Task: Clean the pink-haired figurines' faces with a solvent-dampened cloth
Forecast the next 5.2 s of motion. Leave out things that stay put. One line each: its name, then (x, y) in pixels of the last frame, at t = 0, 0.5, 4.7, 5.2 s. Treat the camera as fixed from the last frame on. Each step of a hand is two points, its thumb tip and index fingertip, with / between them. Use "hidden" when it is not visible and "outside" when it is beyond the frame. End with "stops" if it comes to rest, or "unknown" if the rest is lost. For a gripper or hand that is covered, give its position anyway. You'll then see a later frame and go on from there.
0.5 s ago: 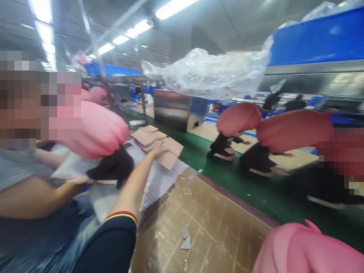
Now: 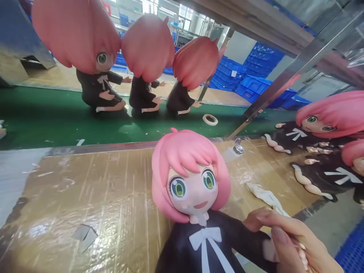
pink-haired figurine: (199, 216) (201, 224) hidden hidden
stained white cloth: (266, 197) (266, 197) (266, 197) (301, 209)
right hand: (275, 228)/(261, 222) (271, 229)/(262, 224) (282, 201)/(280, 202) (347, 188)/(317, 187)

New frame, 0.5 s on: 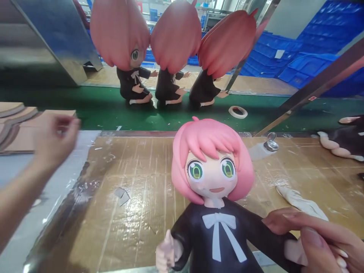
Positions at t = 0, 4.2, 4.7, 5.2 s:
stained white cloth: (301, 203) (301, 203) (353, 222) hidden
right hand: (298, 228)/(285, 220) (327, 212)/(324, 213) outside unknown

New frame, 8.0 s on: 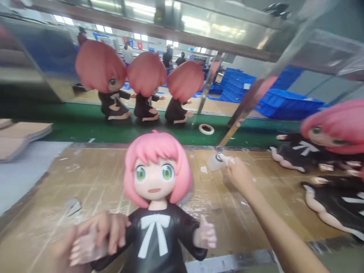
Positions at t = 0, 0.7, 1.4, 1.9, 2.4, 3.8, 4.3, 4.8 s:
stained white cloth: (229, 162) (231, 161) (207, 185) (204, 184) (190, 188) hidden (189, 188) (203, 207)
left hand: (71, 222)/(97, 247) (118, 238)/(123, 244) (126, 228)/(123, 248) (128, 242)/(124, 246) (132, 225)/(120, 247) unknown
right hand: (222, 166)/(226, 165) (229, 165)/(228, 167) (193, 200)/(213, 202) (188, 172)/(200, 192) (182, 204)/(187, 205) unknown

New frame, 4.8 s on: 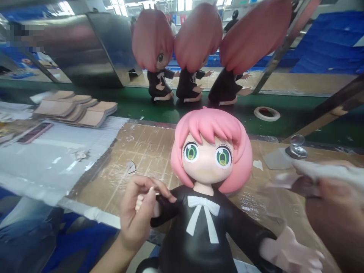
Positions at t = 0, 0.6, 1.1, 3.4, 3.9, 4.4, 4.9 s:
pink-haired figurine: (204, 190) (204, 213) (204, 213) hidden (201, 186) (211, 189) (212, 189)
stained white cloth: (284, 213) hidden hidden (298, 147) (297, 151) (276, 162) (242, 178)
left hand: (152, 187)/(154, 191) (181, 210)/(182, 183) unknown

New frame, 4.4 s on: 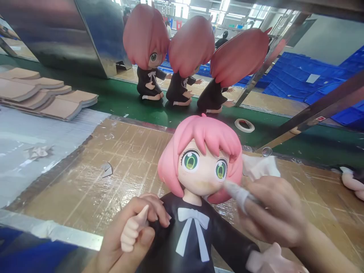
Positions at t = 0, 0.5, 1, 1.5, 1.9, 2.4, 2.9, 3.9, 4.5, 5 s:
pink-haired figurine: (195, 197) (195, 197) (196, 197) (195, 197) (195, 197) (195, 197) (193, 199) (190, 197) (175, 188) hidden
stained white cloth: (253, 172) (225, 188) (222, 187) (226, 183) (229, 186) (228, 183) (226, 190) (227, 192) (336, 253) hidden
left hand: (146, 227)/(154, 223) (157, 222)/(160, 222) (160, 223)/(163, 222) (160, 222)/(164, 221) (159, 220)/(161, 223) (157, 221)/(161, 222) (140, 218)/(148, 223) (137, 208)/(144, 221) (123, 195)/(121, 185) unknown

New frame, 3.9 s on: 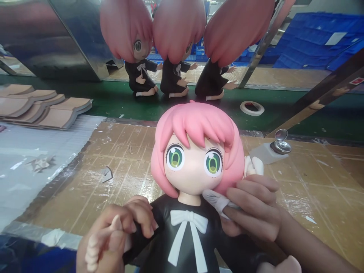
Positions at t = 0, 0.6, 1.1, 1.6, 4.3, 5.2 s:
pink-haired figurine: (191, 197) (175, 189) hidden hidden (199, 202) (202, 201)
stained white cloth: (230, 191) hidden hidden hidden (277, 184) (244, 184)
left hand: (117, 223)/(129, 237) (109, 206)/(109, 193) unknown

